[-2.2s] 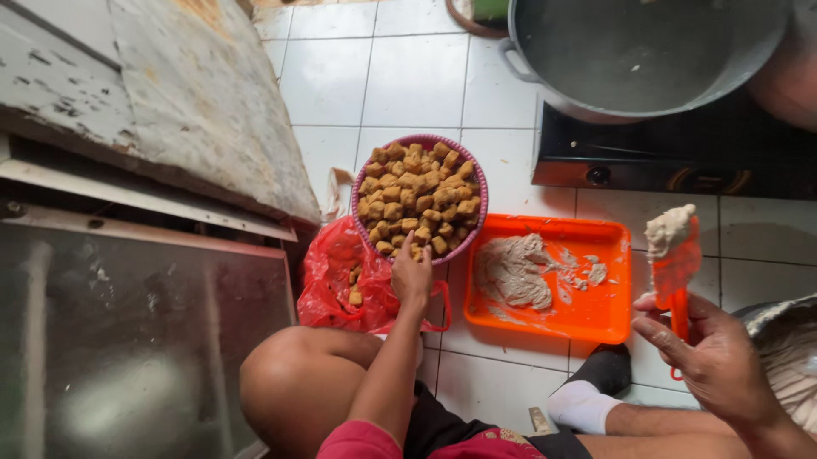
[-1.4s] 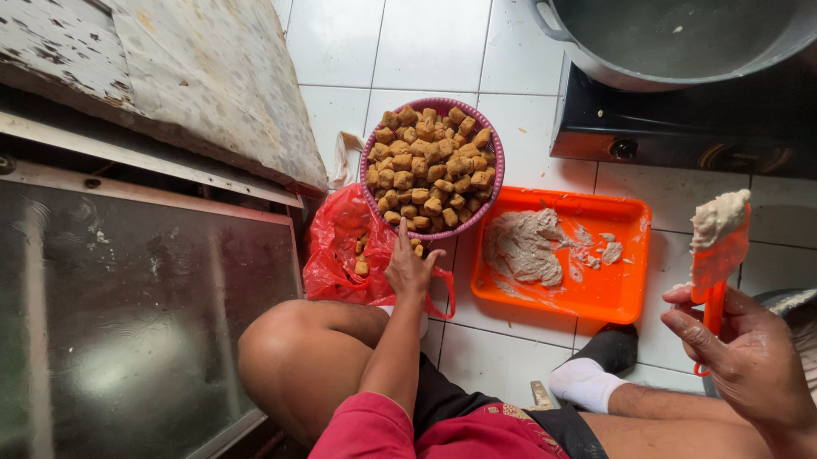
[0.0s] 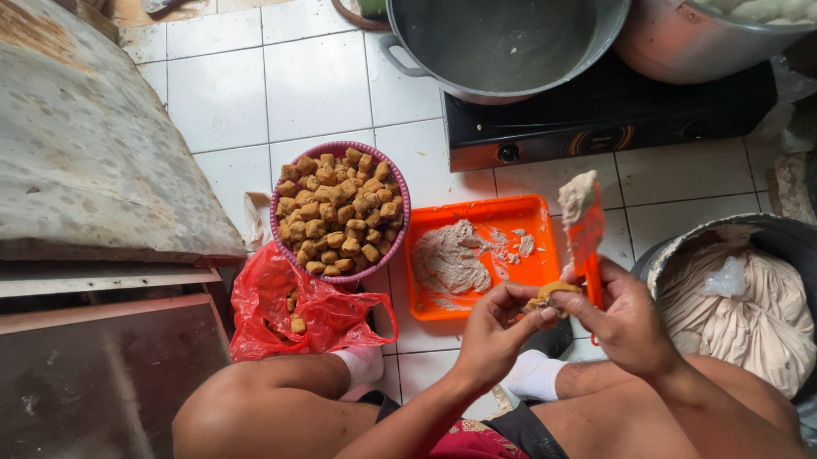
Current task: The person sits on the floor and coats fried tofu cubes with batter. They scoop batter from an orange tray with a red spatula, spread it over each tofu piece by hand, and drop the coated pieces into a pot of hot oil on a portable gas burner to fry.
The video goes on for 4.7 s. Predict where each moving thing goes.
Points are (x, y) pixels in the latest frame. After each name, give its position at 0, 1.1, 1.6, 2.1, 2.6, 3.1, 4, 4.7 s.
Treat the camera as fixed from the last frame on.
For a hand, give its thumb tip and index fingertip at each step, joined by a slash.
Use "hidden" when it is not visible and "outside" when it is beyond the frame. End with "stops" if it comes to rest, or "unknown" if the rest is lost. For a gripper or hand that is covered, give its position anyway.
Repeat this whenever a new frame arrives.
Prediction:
red plastic spatula: (587, 245) (551, 278) (561, 276) (578, 252) (582, 248) (538, 256) (472, 234) (585, 249)
fried tofu cube: (554, 293) (458, 283) (456, 288) (458, 224) (397, 45) stops
left hand: (549, 312)/(546, 296) (474, 280)/(487, 266) (495, 287)/(488, 270) (473, 221)/(475, 227) (461, 148)/(444, 131) (327, 215)/(317, 200) (364, 255)/(352, 239) (374, 250)/(371, 238)
right hand: (562, 298)/(567, 287) (563, 294)/(565, 279) (569, 300)/(583, 278) (595, 279)/(606, 261) (601, 272)/(604, 261) (548, 260)/(545, 254) (475, 234)/(470, 242) (587, 271)/(588, 275)

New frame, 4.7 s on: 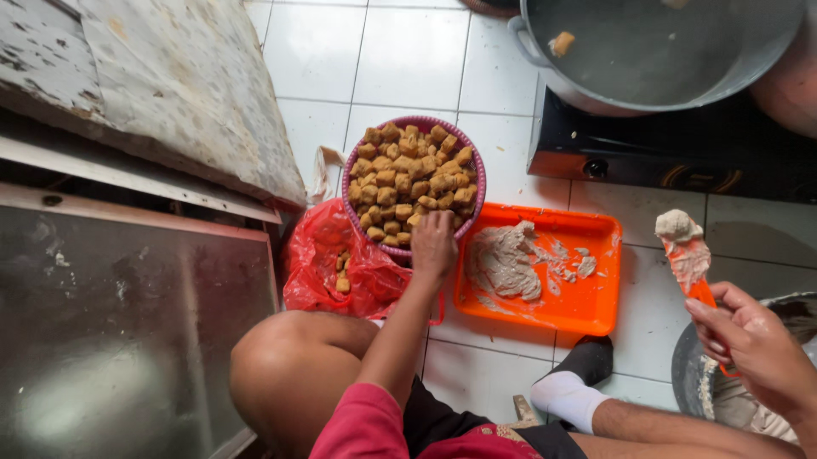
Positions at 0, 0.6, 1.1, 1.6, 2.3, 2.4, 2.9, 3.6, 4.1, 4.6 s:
red plastic spatula: (694, 280) (692, 277) (702, 275) (670, 276) (675, 284) (652, 289) (669, 287) (688, 285) (701, 276) (632, 261)
fried tofu cube: hidden hidden (408, 176) (640, 313) (600, 272) (585, 261) (613, 264) (558, 254) (560, 99) hidden
left hand: (451, 230)/(450, 217) (420, 201)/(412, 176) (423, 179)/(429, 170) (616, 307)/(623, 295) (604, 275)/(598, 270) (592, 260)/(586, 256) (606, 305)/(601, 240) (577, 268)/(560, 242) (545, 104)/(539, 109) (430, 153)/(435, 142)
right hand: (692, 304)/(689, 309) (696, 305)/(694, 311) (691, 311)/(692, 302) (652, 331)/(652, 300) (686, 316)/(675, 309) (683, 315)/(663, 320) (676, 315)/(684, 293) (699, 317)/(720, 293) (711, 313)/(728, 295) (658, 287)/(654, 286)

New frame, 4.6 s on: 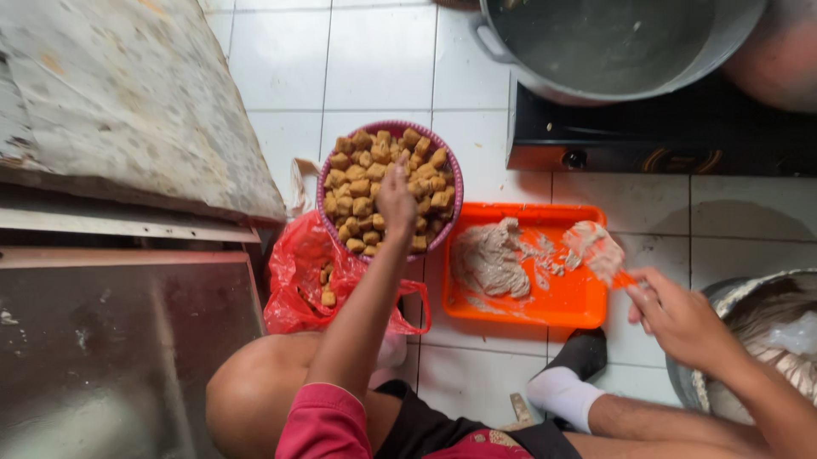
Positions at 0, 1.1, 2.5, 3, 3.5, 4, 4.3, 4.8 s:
red plastic spatula: (609, 263) (515, 244) (628, 280) (640, 274) (652, 273) (631, 304) (646, 289) (659, 271)
fried tofu cube: hidden (388, 221) (596, 314) (614, 306) (595, 289) (593, 269) stops
left hand: (398, 165)/(403, 153) (391, 220)/(385, 201) (579, 303)/(600, 307) (603, 315)/(604, 298) (579, 285)/(588, 293) (573, 284)/(575, 280) (561, 273)/(573, 279) (564, 276)/(572, 282)
right hand: (636, 290)/(633, 286) (510, 246)/(505, 250) (599, 335)/(622, 317) (621, 322)/(625, 308) (645, 315)/(641, 309) (643, 325)/(630, 301) (658, 319)/(660, 288) (670, 306)/(683, 282)

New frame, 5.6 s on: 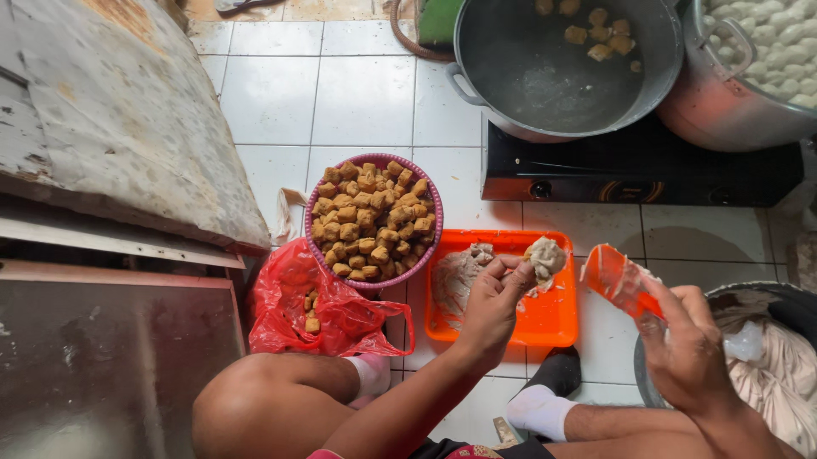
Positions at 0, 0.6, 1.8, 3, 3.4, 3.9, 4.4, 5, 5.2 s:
red plastic spatula: (631, 288) (621, 279) (538, 285) (529, 263) (579, 285) (585, 292) (577, 301) (602, 291) (595, 304)
fried tofu cube: (545, 259) (518, 261) hidden hidden hidden hidden hidden hidden hidden
fried tofu cube: hidden hidden hidden (379, 237) (550, 345) (559, 339) (519, 279) (553, 273) (542, 284)
left hand: (527, 266)/(536, 266) (519, 271)/(523, 269) (352, 232)/(339, 217) (398, 255)/(392, 241) (567, 348)/(557, 338) (568, 345)/(569, 337) (526, 282)/(521, 281) (540, 307)/(544, 258) (549, 307)/(547, 275)
right hand: (634, 311)/(639, 271) (647, 313)/(654, 272) (564, 296)/(566, 290) (527, 283)/(533, 284) (566, 335)/(573, 326) (575, 342)/(577, 330) (589, 331)/(576, 340) (615, 319)/(622, 286) (608, 329)/(613, 300)

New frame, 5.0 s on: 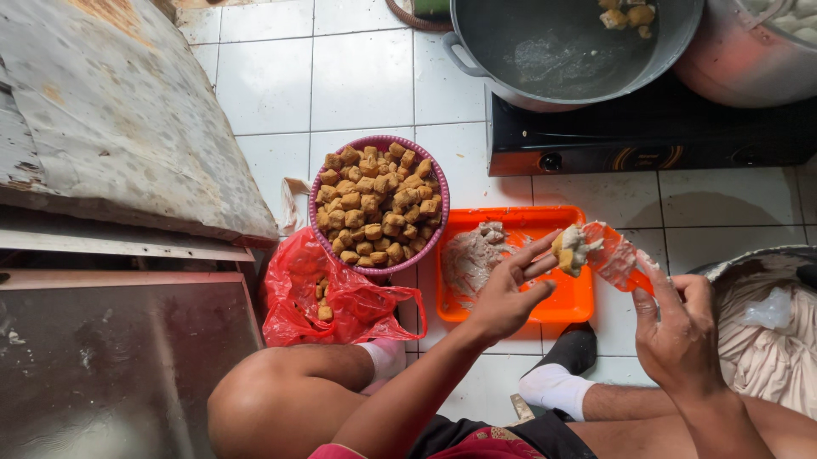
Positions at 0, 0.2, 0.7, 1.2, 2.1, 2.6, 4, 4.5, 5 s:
red plastic spatula: (620, 264) (613, 278) (559, 294) (619, 271) (634, 266) (602, 260) (570, 251) (602, 270) (618, 272)
fried tofu cube: (568, 250) (558, 263) (530, 244) (527, 231) (554, 54) stops
fried tofu cube: hidden hidden hidden hidden hidden hidden (376, 232) (462, 229) (597, 295)
left hand: (555, 284)/(557, 233) (565, 284)/(561, 251) (508, 253)/(516, 225) (518, 249)/(516, 233) (514, 111)/(512, 106) (377, 211)/(368, 196) (394, 256)/(394, 249) (460, 238)/(461, 230) (594, 306)/(581, 288)
right hand: (634, 292)/(642, 258) (627, 303)/(632, 273) (594, 325)/(591, 294) (629, 297)/(589, 297) (646, 293)/(607, 298) (604, 283)/(589, 282) (581, 254)/(571, 267) (601, 302)/(600, 302) (599, 317)/(610, 300)

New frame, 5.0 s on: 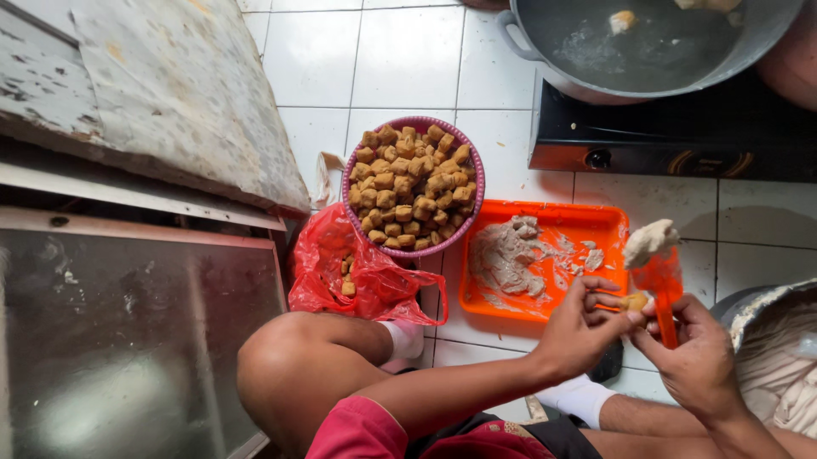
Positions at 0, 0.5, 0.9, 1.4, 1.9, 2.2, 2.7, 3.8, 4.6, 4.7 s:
red plastic spatula: (660, 280) (689, 256) (706, 258) (669, 274) (687, 267) (671, 269) (690, 277) (712, 267) (676, 218) (643, 225)
fried tofu cube: (633, 302) (634, 306) (644, 281) (598, 261) (618, 274) (604, 249) (635, 252) (579, 188) (615, 63) (615, 63)
left hand: (629, 314)/(617, 293) (622, 292)/(637, 291) (613, 275)/(630, 284) (596, 249)/(581, 258) (610, 268)/(602, 250) (592, 248)/(579, 211) (620, 282)/(592, 203) (588, 202)/(586, 153) (487, 124)/(472, 94) (441, 137)/(425, 111)
right hand: (632, 326)/(647, 309) (665, 307)/(670, 299) (674, 301)/(682, 289) (657, 317)/(653, 308) (666, 306)/(670, 305) (683, 300)/(655, 288) (701, 308)/(714, 279) (718, 312)/(706, 291) (672, 251)/(659, 230) (632, 245)/(627, 236)

